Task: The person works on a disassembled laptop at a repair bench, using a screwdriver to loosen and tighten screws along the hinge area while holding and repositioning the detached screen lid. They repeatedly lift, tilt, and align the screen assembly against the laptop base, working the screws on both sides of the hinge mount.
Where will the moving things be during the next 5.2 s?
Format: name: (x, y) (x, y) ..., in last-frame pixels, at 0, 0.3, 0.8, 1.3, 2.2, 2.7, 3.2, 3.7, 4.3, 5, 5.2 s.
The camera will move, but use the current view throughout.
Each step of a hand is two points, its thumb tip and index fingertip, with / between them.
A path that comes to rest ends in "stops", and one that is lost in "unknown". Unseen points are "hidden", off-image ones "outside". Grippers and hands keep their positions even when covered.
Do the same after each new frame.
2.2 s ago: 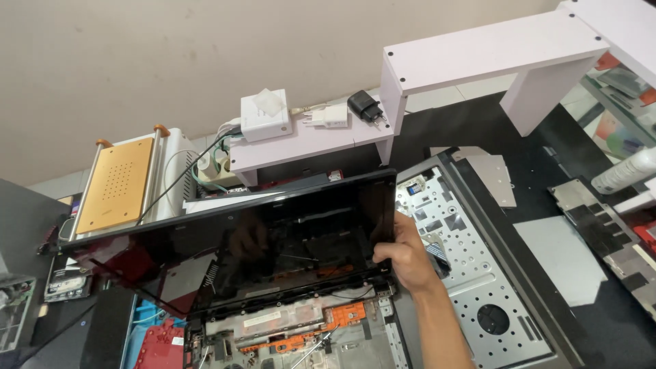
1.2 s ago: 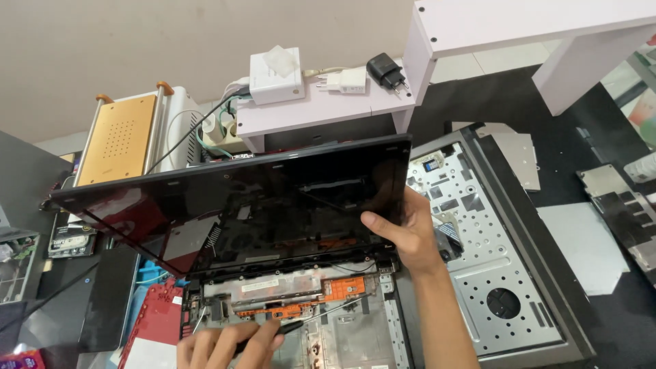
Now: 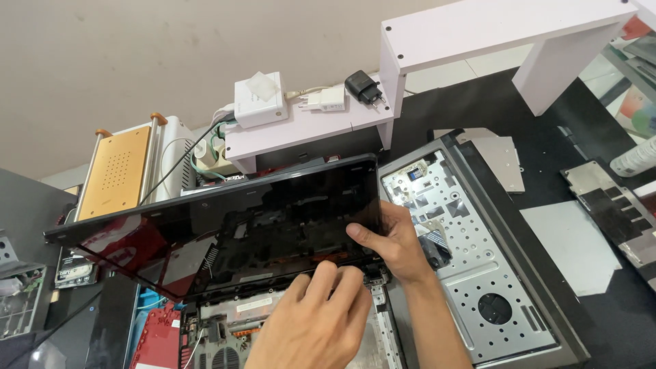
black laptop screen lid: (251, 236) (250, 233) (250, 232) (251, 227) (239, 228) stops
black-handled screwdriver: hidden hidden hidden hidden (270, 330) (259, 327) (258, 326) (261, 326) (262, 323) (254, 316) (257, 322)
left hand: (348, 313)/(342, 292) (386, 313)/(366, 303) (370, 298)/(344, 281) (350, 298)/(336, 282) (244, 341)/(244, 340) (236, 344)/(235, 338) (235, 344)/(232, 339) (240, 343)/(236, 337) (242, 342)/(237, 336) (235, 338)/(229, 332) (238, 342)/(231, 335)
right hand: (350, 229)/(348, 217) (350, 227)/(350, 218) (349, 228)/(349, 216) (350, 226)/(349, 210) (355, 223)/(383, 182) (310, 289)/(297, 278) (305, 288)/(298, 280) (292, 303)/(279, 295) (289, 307)/(285, 297) (290, 302)/(287, 295) (286, 307)/(281, 294)

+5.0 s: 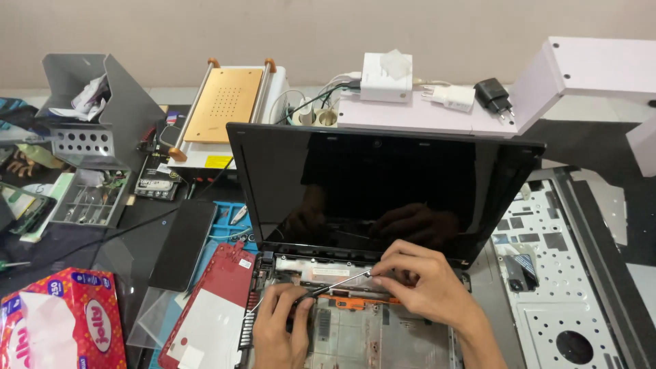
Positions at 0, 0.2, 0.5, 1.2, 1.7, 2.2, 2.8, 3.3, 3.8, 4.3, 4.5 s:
black-handled screwdriver: (329, 288) (329, 295) (329, 297) (329, 296) (328, 296) (317, 293) (319, 295) (323, 294) stops
right hand: (378, 286)/(376, 277) (375, 289)/(372, 275) (374, 292)/(370, 278) (374, 289)/(371, 280) (374, 289)/(373, 284) (394, 264)/(385, 259) (392, 266)/(385, 261) (394, 267)/(384, 263) stops

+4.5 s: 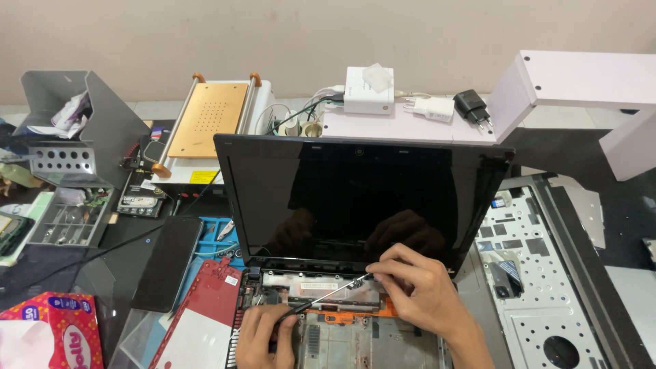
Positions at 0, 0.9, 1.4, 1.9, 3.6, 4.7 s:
black laptop screen lid: (356, 204) (356, 204) (350, 208) (347, 207) (336, 212) (344, 201)
black-handled screwdriver: (313, 302) (311, 300) (309, 303) (307, 303) (365, 312) hidden
left hand: (291, 314)/(285, 309) (292, 312)/(286, 306) (288, 311)/(286, 308) (285, 310)/(284, 307) (353, 320)/(345, 304) (459, 303)/(450, 285)
right hand: (380, 275)/(372, 271) (450, 248)/(450, 233) (454, 235)/(458, 210) (460, 239)/(461, 218) (448, 253)/(455, 216) (455, 247)/(463, 221)

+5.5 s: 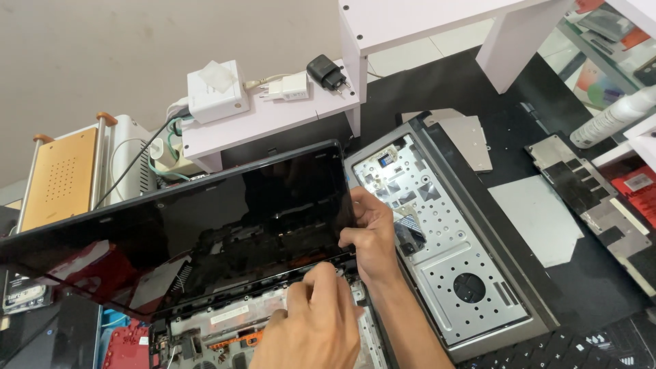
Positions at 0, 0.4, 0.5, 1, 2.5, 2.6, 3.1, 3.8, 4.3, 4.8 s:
black laptop screen lid: (210, 236) (209, 234) (210, 232) (207, 236) (231, 234) stops
black-handled screwdriver: hidden hidden hidden (243, 329) (232, 326) stops
left hand: (335, 305)/(320, 293) (325, 314)/(321, 298) (297, 317)/(301, 291) (217, 338)/(217, 336) (205, 342)/(201, 339) (205, 342)/(201, 339) (208, 344)/(200, 337) stops
right hand: (343, 239)/(339, 213) (344, 237)/(340, 210) (345, 238)/(340, 210) (342, 239)/(333, 196) (285, 288)/(277, 283) (287, 287)/(278, 283) (285, 286)/(275, 281) (265, 297)/(256, 288) (260, 306)/(251, 292) (261, 306)/(255, 294)

